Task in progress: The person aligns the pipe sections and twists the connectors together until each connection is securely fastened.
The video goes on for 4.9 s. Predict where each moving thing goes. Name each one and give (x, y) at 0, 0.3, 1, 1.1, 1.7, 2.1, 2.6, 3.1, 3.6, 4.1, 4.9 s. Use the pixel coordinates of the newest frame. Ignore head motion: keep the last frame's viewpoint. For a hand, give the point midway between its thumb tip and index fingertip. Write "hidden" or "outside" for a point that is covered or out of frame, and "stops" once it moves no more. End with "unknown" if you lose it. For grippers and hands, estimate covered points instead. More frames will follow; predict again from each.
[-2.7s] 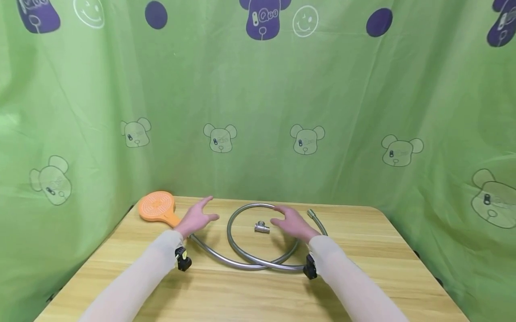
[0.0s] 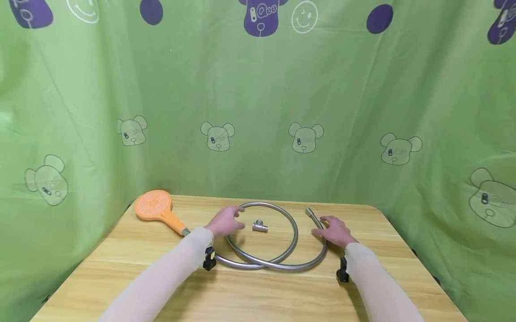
left hand: (258, 217) (260, 217) (262, 219) (262, 219) (263, 221) (267, 222) (269, 224) (271, 226) (272, 227) (274, 226) (275, 221)

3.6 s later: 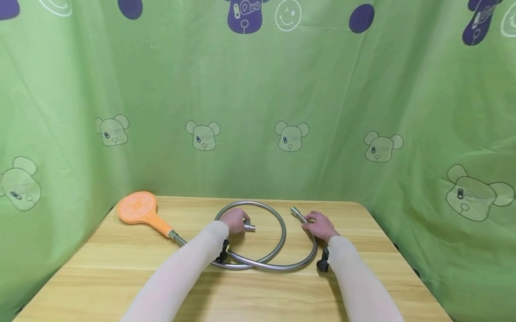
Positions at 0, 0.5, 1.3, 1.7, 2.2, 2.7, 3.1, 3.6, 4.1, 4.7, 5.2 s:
small chrome T-shaped valve connector: (248, 227) (249, 227) (251, 220) (252, 220) (250, 217) stops
left hand: (259, 226) (261, 225) (262, 220) (262, 218) (262, 216) stops
right hand: (315, 222) (314, 221) (315, 221) (315, 221) (316, 219) (316, 216) (315, 215) (314, 211) (313, 210) stops

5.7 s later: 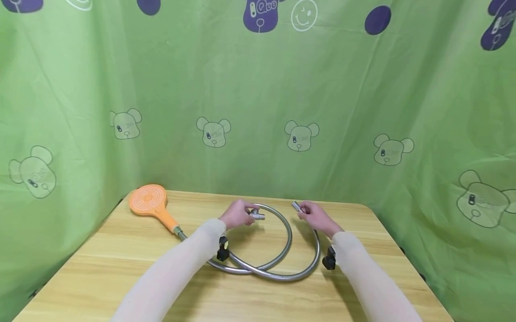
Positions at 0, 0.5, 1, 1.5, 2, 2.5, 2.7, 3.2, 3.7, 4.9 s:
metal shower hose with orange shower head: (256, 270) (253, 276) (253, 275) (252, 275) (251, 275) (251, 275) (251, 275) (251, 275) stops
right hand: (310, 211) (305, 212) (295, 213) (289, 215) (286, 215) stops

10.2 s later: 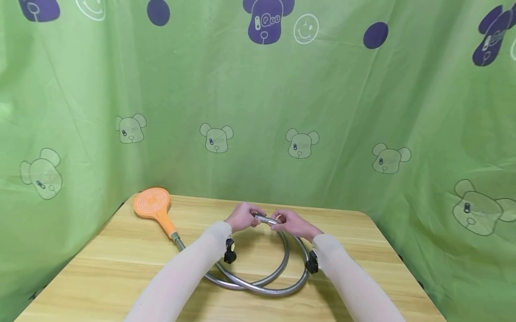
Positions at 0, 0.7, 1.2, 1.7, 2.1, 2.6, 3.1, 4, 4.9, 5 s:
small chrome T-shaped valve connector: (260, 218) (261, 217) (261, 218) (261, 217) (261, 218) (261, 218) (261, 217) (261, 217) (272, 211) (274, 212)
right hand: (283, 224) (283, 223) (282, 223) (282, 223) (284, 223) (283, 223) (282, 223) (282, 223) (292, 223) (294, 223)

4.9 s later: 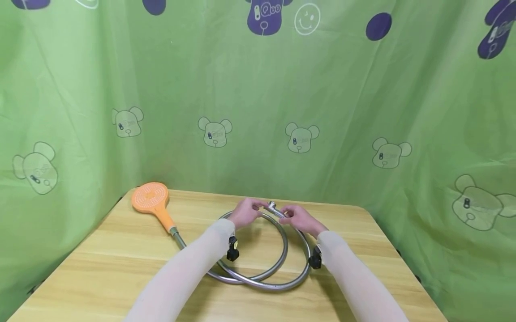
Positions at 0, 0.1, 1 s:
small chrome T-shaped valve connector: (271, 207) (273, 207) (285, 215)
right hand: (291, 218) (294, 218) (303, 227)

